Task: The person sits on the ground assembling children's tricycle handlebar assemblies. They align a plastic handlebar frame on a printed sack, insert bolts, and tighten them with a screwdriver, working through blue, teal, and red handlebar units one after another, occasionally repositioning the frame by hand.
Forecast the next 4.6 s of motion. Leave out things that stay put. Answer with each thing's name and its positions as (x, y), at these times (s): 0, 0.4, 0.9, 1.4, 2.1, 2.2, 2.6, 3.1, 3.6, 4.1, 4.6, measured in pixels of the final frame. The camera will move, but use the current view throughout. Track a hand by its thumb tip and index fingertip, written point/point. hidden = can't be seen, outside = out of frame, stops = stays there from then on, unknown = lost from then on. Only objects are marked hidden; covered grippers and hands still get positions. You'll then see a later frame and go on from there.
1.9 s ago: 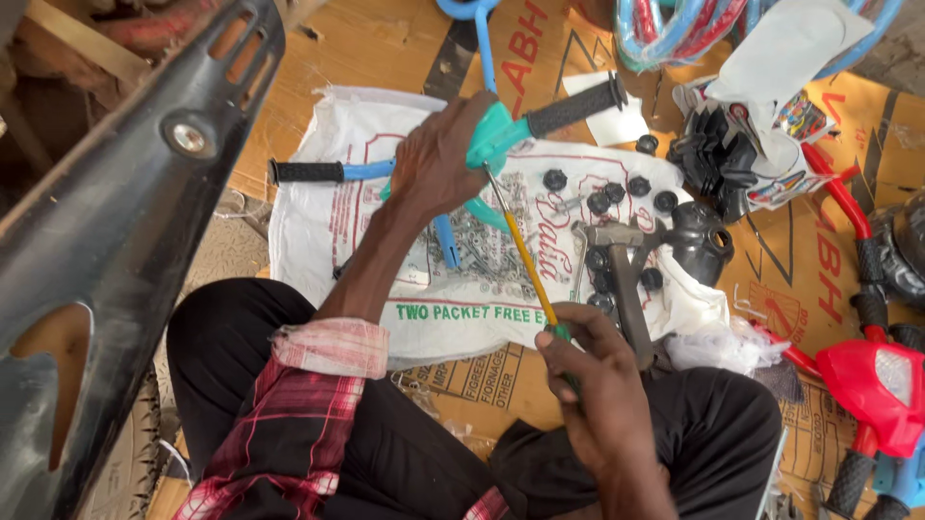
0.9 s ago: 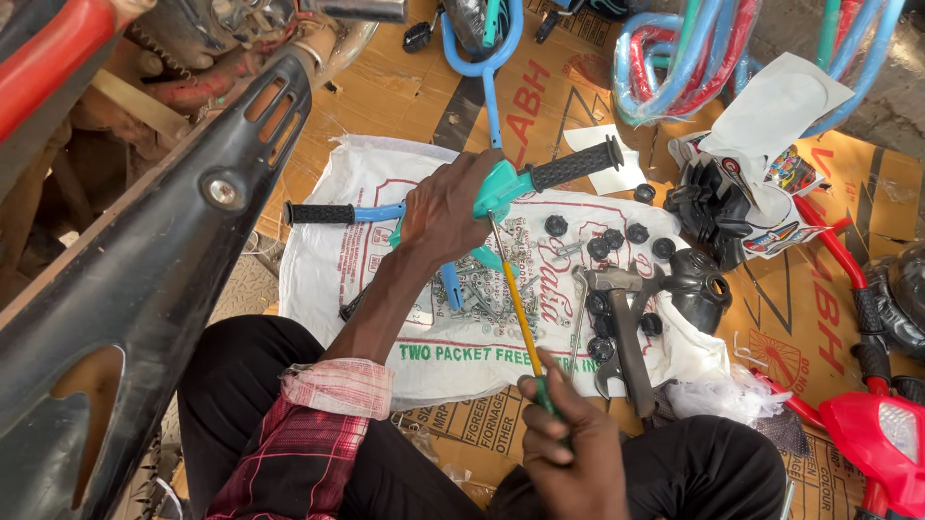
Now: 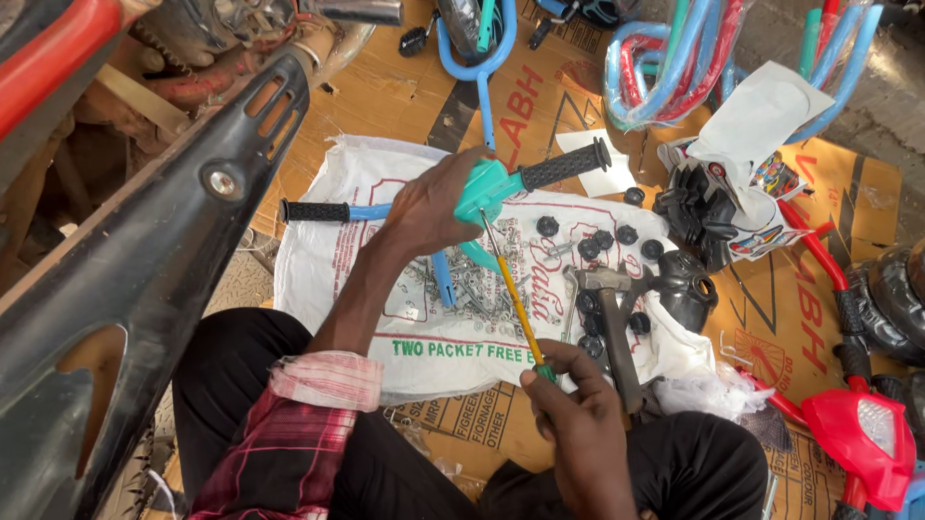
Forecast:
teal handlebar with headlight cover: (483, 192) (483, 191) (485, 190) (487, 192) (468, 192) (464, 187) (495, 190) stops
yellow screwdriver with green handle: (523, 321) (522, 322) (525, 319) (531, 319) (538, 315) (536, 321) (523, 336) (499, 338) (494, 334) (492, 333) (479, 343)
left hand: (478, 226)/(481, 162) (481, 218)/(470, 174) (484, 212)/(472, 175) (485, 217)/(473, 175) (454, 245)/(449, 153) (446, 232)/(443, 156) (480, 213)/(477, 162) (454, 251)/(467, 153) (453, 243)/(469, 157) (453, 238)/(465, 169) (448, 230)/(468, 165)
right hand: (543, 371)/(533, 346) (553, 368)/(534, 347) (544, 372)/(551, 349) (550, 376)/(556, 356) (568, 349)/(548, 343) (554, 366)/(547, 346) (528, 387)/(537, 360) (504, 386)/(514, 357) (503, 387)/(509, 357) (501, 396)/(501, 360) (499, 373)/(477, 363)

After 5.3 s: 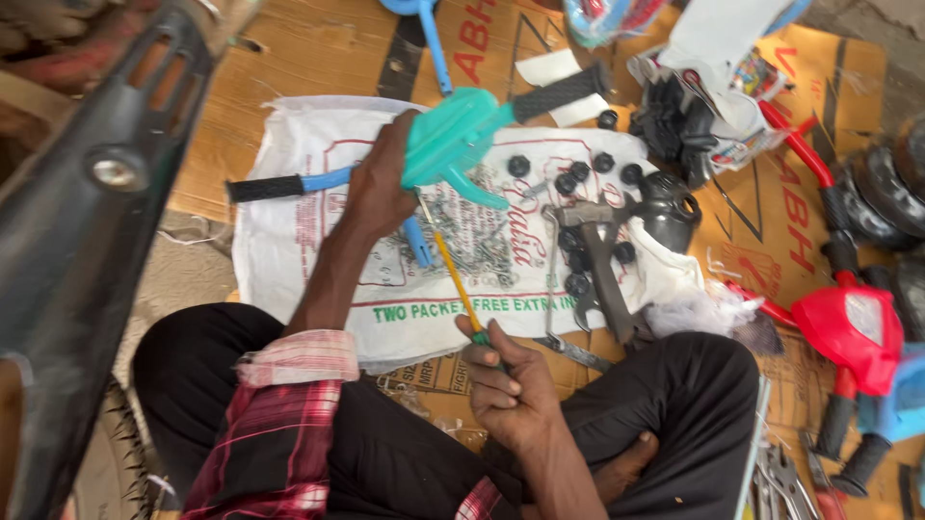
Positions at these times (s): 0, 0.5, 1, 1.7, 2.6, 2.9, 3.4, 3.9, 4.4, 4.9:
teal handlebar with headlight cover: (452, 137) (451, 137) (451, 136) (451, 138) (450, 136) (449, 135) (467, 119) (634, 161) outside outside
yellow screwdriver with green handle: (462, 293) (465, 288) (468, 285) (472, 287) (462, 282) (468, 284) (524, 282) (528, 293) stops
left hand: (416, 186)/(421, 106) (410, 185)/(418, 106) (410, 187)/(421, 112) (416, 182)/(421, 98) (410, 182)/(420, 96) (410, 180)/(418, 106) (432, 193)/(418, 119) (448, 189)/(441, 155) (548, 326)/(553, 253) (564, 366)/(577, 299)
right hand: (501, 323)/(470, 323) (491, 321)/(468, 320) (485, 327)/(494, 310) (489, 328)/(499, 308) (474, 326)/(484, 315) (496, 318)/(474, 321) (532, 297)/(583, 246) (630, 256)/(640, 237) outside/(918, 312) outside

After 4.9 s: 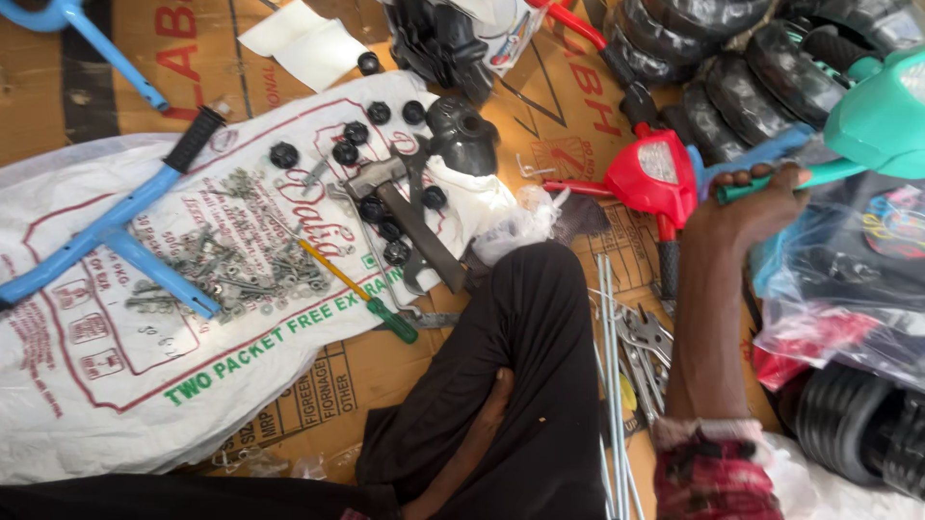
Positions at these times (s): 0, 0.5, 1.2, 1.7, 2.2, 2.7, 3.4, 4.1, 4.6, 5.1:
teal handlebar with headlight cover: (885, 118) (754, 154) (737, 172) stops
red T-shaped handlebar with black grips: (569, 20) (569, 20) (569, 20) (566, 19) outside outside (295, 159) (150, 241) stops
red plastic headlight cover: (802, 351) (802, 351) (802, 351) (802, 351) (802, 351) (802, 351) (802, 351) (802, 351) (828, 321) (807, 322)
small clear plastic bag: (807, 348) (807, 348) (807, 348) (807, 348) (807, 348) (807, 348) (807, 348) (807, 348) (828, 321) (807, 322)
left hand: (311, 393)/(297, 313) (333, 407)/(326, 335) (281, 315)/(260, 279) (290, 362)/(278, 332) (282, 301)/(270, 269) (275, 285)/(264, 257) (235, 255)/(226, 222) (226, 274)/(196, 274) (231, 280)/(201, 279) (234, 280)/(200, 280)
right hand: (805, 167)/(781, 169) (691, 169)/(656, 187) (556, 102)/(559, 113) (586, 74)/(630, 42) (615, 39)/(636, 36) (665, 39)/(701, 13) (435, 175)/(422, 189) (660, 301)/(660, 309) (733, 334)/(802, 336) (791, 311)/(808, 315)

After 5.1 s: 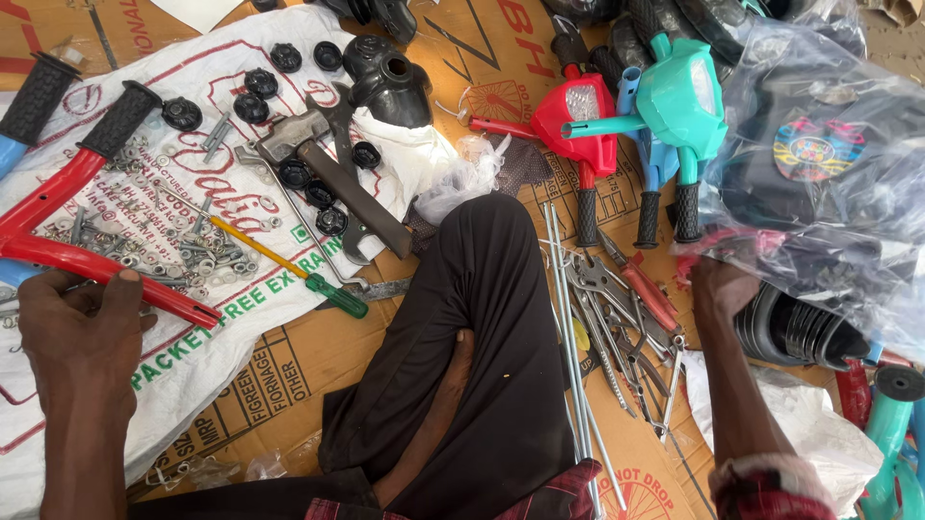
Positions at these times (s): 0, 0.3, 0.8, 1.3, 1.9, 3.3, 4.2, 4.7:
red plastic headlight cover: (727, 248) (684, 275) (241, 316) (88, 267) (145, 248) (238, 282) (163, 269) (188, 263)
small clear plastic bag: (727, 248) (684, 275) (246, 314) (74, 274) (148, 268) (223, 291) (130, 288) (132, 267)
left hand: (134, 272)/(87, 277) (147, 265)/(96, 264) (110, 257)/(230, 223) (56, 249)/(79, 179) (154, 241)/(146, 195) (105, 237)/(193, 226) (45, 219)/(118, 199) (79, 214)/(112, 226)
right hand: (713, 240)/(726, 242) (716, 287)/(727, 290) (399, 305)/(390, 294) (216, 306)/(190, 203) (239, 211)/(230, 165) (188, 209)/(185, 222) (199, 278)/(205, 202) (239, 226)/(232, 209)

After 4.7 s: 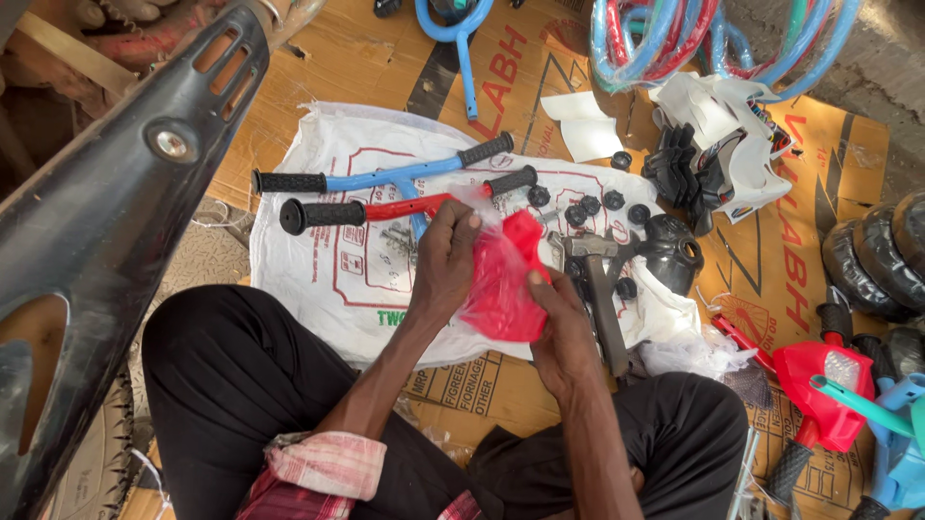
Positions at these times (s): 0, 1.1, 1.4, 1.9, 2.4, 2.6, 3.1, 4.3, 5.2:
red T-shaped handlebar with black grips: (422, 205) (422, 205) (422, 205) (431, 204) (423, 201) (427, 177) (522, 230) (490, 246) (425, 170)
red plastic headlight cover: (503, 277) (522, 227) (505, 226) (505, 226) (510, 234) (518, 241) (569, 231) (508, 243) (417, 155)
small clear plastic bag: (488, 260) (498, 250) (576, 268) (750, 337) (738, 329) stops
left hand: (479, 216)/(478, 231) (502, 253)/(501, 248) (511, 266)/(514, 260) (426, 213)/(420, 235) (453, 219)/(443, 210) (443, 202)/(447, 201) (519, 245)/(517, 248) (501, 243)/(491, 222) (434, 161)/(400, 144)
right hand: (537, 276)/(531, 263) (548, 274)/(554, 265) (617, 297)/(615, 283) (705, 344)/(735, 365) (533, 259)/(551, 261) (533, 252)/(532, 258) (591, 238)/(593, 221) (558, 250)/(544, 238) (535, 259)/(539, 252)

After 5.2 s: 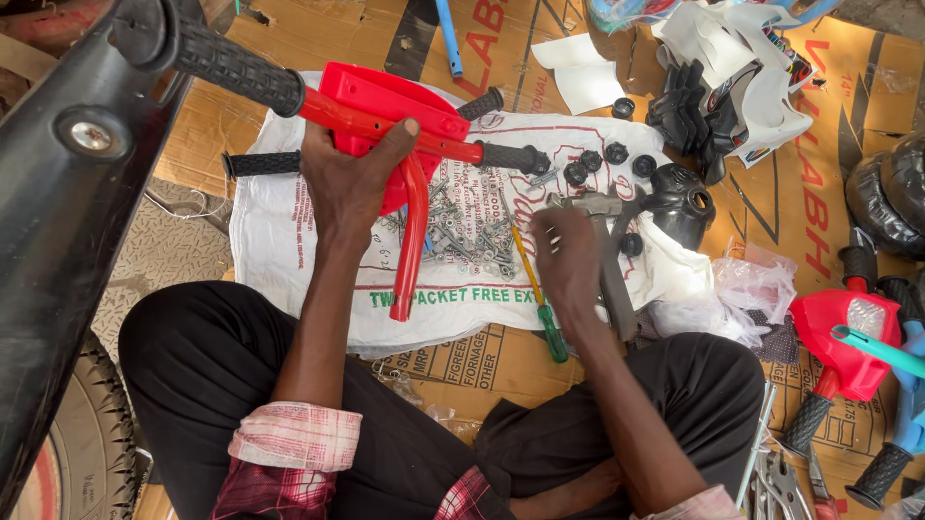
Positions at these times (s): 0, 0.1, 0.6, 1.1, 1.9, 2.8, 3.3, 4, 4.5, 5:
red T-shaped handlebar with black grips: (405, 139) (400, 137) (356, 127) (353, 128) (368, 136) (387, 143) (388, 143) (471, 188) (462, 189) (458, 188)
red plastic headlight cover: (390, 123) (386, 123) (342, 121) (336, 118) (346, 123) (374, 128) (376, 127) (469, 165) (460, 168) (461, 168)
left hand: (413, 127)/(375, 111) (407, 124)/(366, 111) (358, 113)/(309, 94) (355, 115)/(308, 101) (365, 119)/(319, 105) (393, 129)/(353, 117) (392, 129)/(355, 116) (487, 186)/(457, 158) (478, 185)/(453, 168) (477, 188)/(459, 173)
right hand: (534, 224)/(537, 216) (502, 247)/(503, 238) (473, 221)/(466, 208) (481, 223)/(471, 215) (500, 197)/(506, 191) (450, 166)/(471, 150) (455, 149)/(467, 141) (521, 220)/(521, 211) (521, 214)/(523, 207) (504, 219)/(506, 213)

